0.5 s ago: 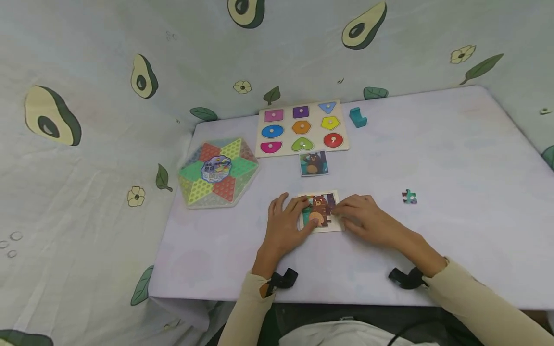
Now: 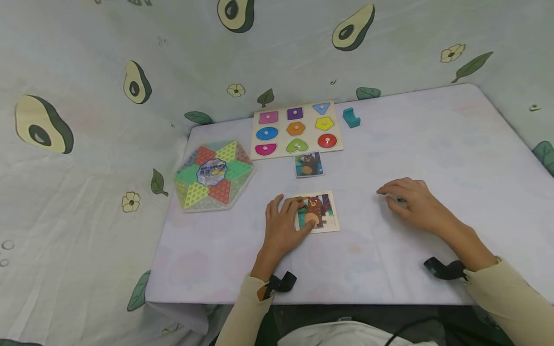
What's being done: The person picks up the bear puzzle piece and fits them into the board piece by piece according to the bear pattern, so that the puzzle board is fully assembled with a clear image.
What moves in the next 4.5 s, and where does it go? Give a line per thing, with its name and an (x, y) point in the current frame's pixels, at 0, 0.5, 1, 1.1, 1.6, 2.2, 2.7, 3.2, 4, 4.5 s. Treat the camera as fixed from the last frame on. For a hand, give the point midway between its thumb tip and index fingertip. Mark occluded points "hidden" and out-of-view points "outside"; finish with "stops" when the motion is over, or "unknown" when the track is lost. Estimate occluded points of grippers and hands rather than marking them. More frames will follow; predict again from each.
teal and brown jigsaw piece: (402, 200) (402, 200) (404, 196) (403, 197) (389, 200) (366, 206) (351, 212) (340, 218) (334, 220) (330, 220)
right hand: (388, 199) (413, 195) (410, 197) (410, 198) (395, 202) (374, 209) (358, 214) (345, 218) (338, 222) (335, 222)

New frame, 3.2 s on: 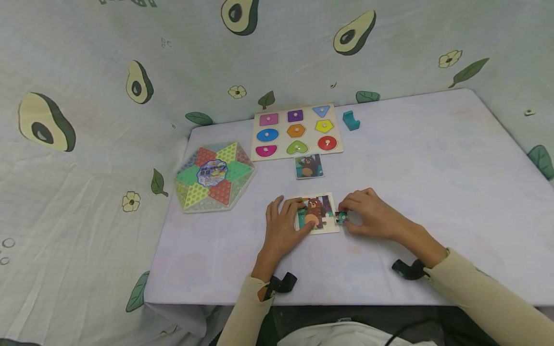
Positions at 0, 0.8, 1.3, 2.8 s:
teal and brown jigsaw piece: (341, 218) (335, 221) (331, 221) (327, 221)
right hand: (346, 219) (338, 223) (335, 223) (333, 229)

